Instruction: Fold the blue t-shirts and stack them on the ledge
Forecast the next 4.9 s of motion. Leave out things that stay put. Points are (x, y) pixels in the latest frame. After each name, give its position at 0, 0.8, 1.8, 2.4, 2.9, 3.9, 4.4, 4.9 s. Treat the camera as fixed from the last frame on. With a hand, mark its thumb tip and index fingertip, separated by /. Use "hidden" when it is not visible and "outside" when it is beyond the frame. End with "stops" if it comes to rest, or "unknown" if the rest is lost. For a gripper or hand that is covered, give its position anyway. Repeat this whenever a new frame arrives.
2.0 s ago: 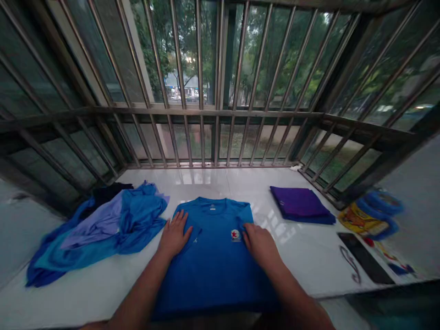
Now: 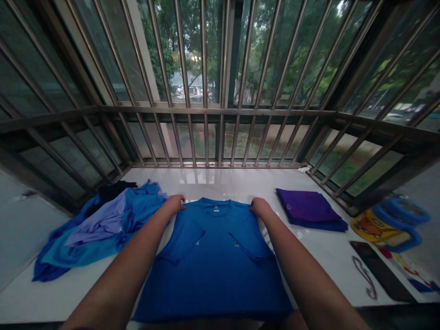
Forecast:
blue t-shirt with white print: (214, 257) (215, 269) (218, 257) (218, 267) (221, 268) (221, 265) (223, 252) (225, 269)
left hand: (187, 206)/(184, 204) (166, 242)/(168, 244) (182, 203)/(182, 202) (166, 262)/(170, 260) (189, 245)/(187, 229) (179, 230)/(178, 226) (172, 222)/(172, 220) (159, 313)/(170, 300)
right hand: (247, 207)/(250, 205) (275, 248)/(266, 246) (254, 205)/(252, 203) (274, 269)/(267, 262) (255, 245)/(254, 230) (260, 229)/(256, 224) (269, 215)/(264, 212) (290, 288)/(284, 273)

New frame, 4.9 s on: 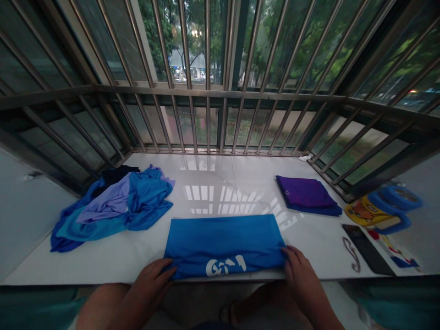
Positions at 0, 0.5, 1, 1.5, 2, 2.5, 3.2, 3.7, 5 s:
blue t-shirt with white print: (225, 246) (223, 250) (225, 273) (226, 240) (234, 242) (236, 238) (227, 236) (234, 239) (314, 180)
left hand: (167, 279)/(176, 269) (144, 294)/(169, 282) (155, 239)/(153, 229) (176, 228)/(172, 224) (178, 261)/(178, 252) (193, 233)/(198, 232) (199, 272)/(212, 258) (224, 286)/(230, 276) (299, 200)/(301, 197)
right hand: (284, 262)/(279, 250) (278, 276)/(266, 252) (292, 250)/(291, 254) (272, 221)/(280, 221) (282, 238)/(286, 244) (221, 246)/(215, 241) (246, 268)/(239, 268) (237, 278)/(234, 253) (344, 184)/(337, 181)

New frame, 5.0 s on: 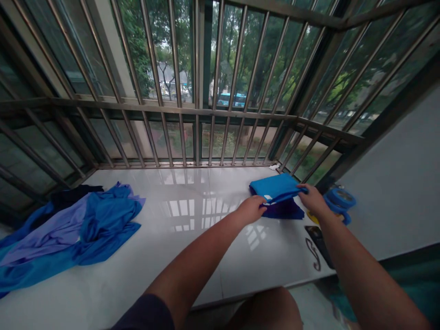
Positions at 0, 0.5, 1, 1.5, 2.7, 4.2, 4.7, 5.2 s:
blue t-shirt with white print: (276, 188) (275, 200) stops
blue t-shirt with white print: (109, 221) (109, 221) (109, 221) (114, 220) (191, 260) (177, 298) outside outside
left hand: (265, 209)/(267, 205) (163, 230)/(166, 225) (162, 255)/(169, 249) (134, 243)/(140, 246) (163, 262)/(168, 253) outside outside outside
right hand: (300, 190)/(295, 188) (255, 258)/(252, 251) (225, 283)/(222, 282) (225, 292)/(222, 292) (226, 283)/(218, 274) (167, 292)/(138, 293) outside/(197, 320) outside

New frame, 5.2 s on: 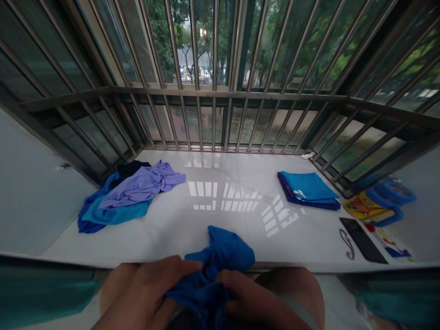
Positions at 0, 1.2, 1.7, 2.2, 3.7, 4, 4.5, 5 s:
blue t-shirt with white print: (213, 273) hidden (220, 234) (211, 227) (242, 229) stops

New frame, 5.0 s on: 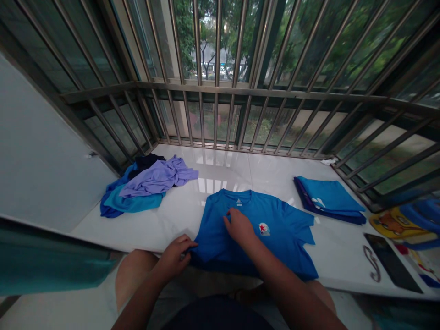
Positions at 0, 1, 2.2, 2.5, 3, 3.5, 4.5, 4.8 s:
blue t-shirt with white print: (251, 234) (244, 231) (235, 228) (232, 227) (232, 229) (233, 228) (235, 239) (234, 237)
left hand: (187, 254)/(199, 246) (216, 216)/(212, 202) (212, 201)/(209, 188) (212, 201)/(209, 188) (201, 191)/(203, 184) (203, 187)/(200, 189) (196, 215)/(197, 209) (197, 207)/(194, 205)
right hand: (225, 218)/(226, 215) (243, 222)/(245, 209) (284, 210)/(285, 209) (275, 235)/(266, 222) (281, 212)/(278, 208) (263, 191)/(265, 192) (275, 221)/(271, 211) (270, 215)/(268, 212)

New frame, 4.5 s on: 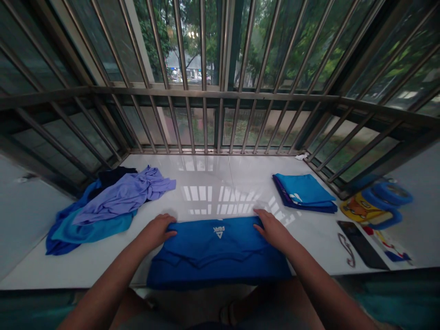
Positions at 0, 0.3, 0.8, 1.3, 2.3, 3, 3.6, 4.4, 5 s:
blue t-shirt with white print: (219, 251) (218, 249) (216, 234) (216, 244) (217, 241) (219, 238) (218, 224) (218, 219) (219, 216)
left hand: (174, 231)/(175, 223) (175, 221)/(172, 219) (175, 182)/(178, 180) (164, 239)/(171, 229) (172, 229)/(177, 223) (144, 289)/(169, 275) (160, 217)/(163, 227) (174, 201)/(173, 199) (179, 197)/(173, 198)
right hand: (258, 223)/(254, 213) (253, 217)/(251, 214) (259, 186)/(255, 183) (267, 249)/(258, 240) (263, 229)/(255, 222) (293, 275)/(273, 263) (270, 207)/(269, 211) (259, 200)/(258, 196) (261, 193)/(260, 193)

